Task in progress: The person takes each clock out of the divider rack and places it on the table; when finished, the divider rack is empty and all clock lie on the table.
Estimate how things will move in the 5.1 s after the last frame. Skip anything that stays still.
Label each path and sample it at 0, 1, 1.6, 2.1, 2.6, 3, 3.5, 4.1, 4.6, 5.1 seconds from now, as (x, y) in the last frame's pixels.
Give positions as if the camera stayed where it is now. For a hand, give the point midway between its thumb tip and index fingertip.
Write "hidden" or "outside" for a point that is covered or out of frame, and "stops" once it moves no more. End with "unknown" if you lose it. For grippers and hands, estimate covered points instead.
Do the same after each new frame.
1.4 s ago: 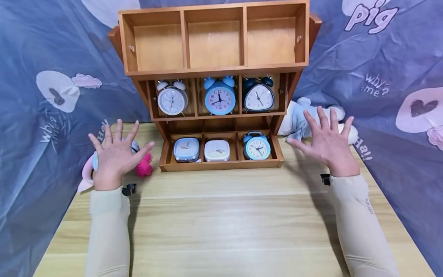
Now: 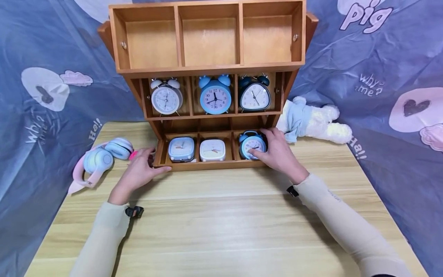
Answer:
small round light-blue alarm clock: (253, 146) (251, 145) (250, 145) (249, 144) (249, 141) (249, 140) (252, 137) (263, 136) (269, 138) (275, 142)
right hand: (262, 141) (255, 145) (256, 145) (255, 145) (253, 142) (254, 140) (256, 138) (268, 134) (274, 135) (280, 138)

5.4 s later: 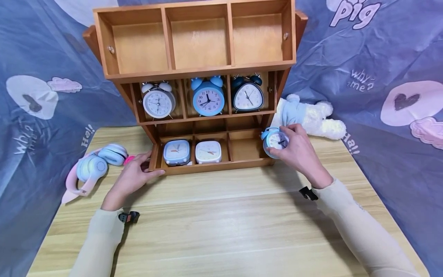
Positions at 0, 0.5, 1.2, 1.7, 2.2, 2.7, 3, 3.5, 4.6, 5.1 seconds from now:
small round light-blue alarm clock: (276, 142) (285, 142) (285, 145) (283, 147) (283, 149) (283, 151) stops
right hand: (281, 138) (290, 137) (291, 143) (290, 144) (290, 146) (290, 149) (290, 149) (289, 150) (290, 147) (285, 143)

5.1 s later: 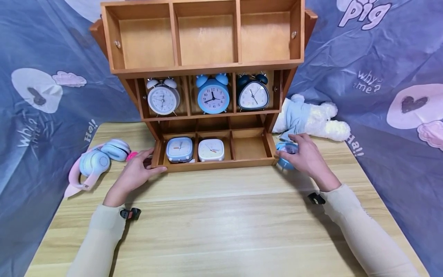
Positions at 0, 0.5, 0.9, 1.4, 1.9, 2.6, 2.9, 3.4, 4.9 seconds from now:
right hand: (289, 144) (273, 143) (255, 142) (231, 143) (216, 144) (211, 147) stops

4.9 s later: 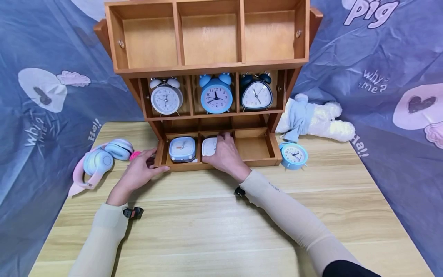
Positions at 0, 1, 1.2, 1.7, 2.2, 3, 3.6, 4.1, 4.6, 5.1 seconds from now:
white square alarm clock: (214, 148) (213, 147) (212, 146) (212, 144) (212, 143) (222, 144) (238, 145) (251, 146) (263, 146) (276, 145)
right hand: (214, 147) (213, 146) (213, 146) (213, 143) (214, 142) (224, 143) (241, 144) (255, 144) (267, 144) (282, 142)

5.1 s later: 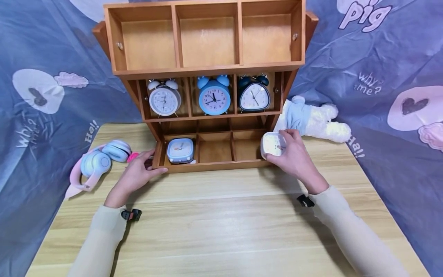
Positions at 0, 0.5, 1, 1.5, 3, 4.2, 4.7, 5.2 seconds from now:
white square alarm clock: (273, 145) (294, 143) (309, 144) (319, 146) (318, 151) stops
right hand: (280, 143) (301, 140) (316, 141) (326, 142) stops

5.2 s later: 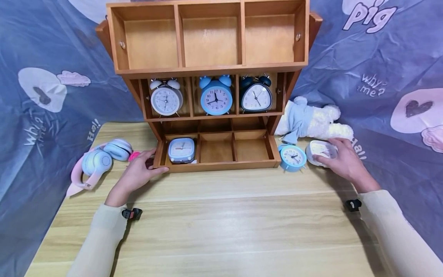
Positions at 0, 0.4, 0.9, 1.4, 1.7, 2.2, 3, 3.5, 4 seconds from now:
right hand: (328, 147) (323, 144) (301, 144) (259, 145) (228, 148) (192, 147) (180, 142) (179, 146) (177, 149)

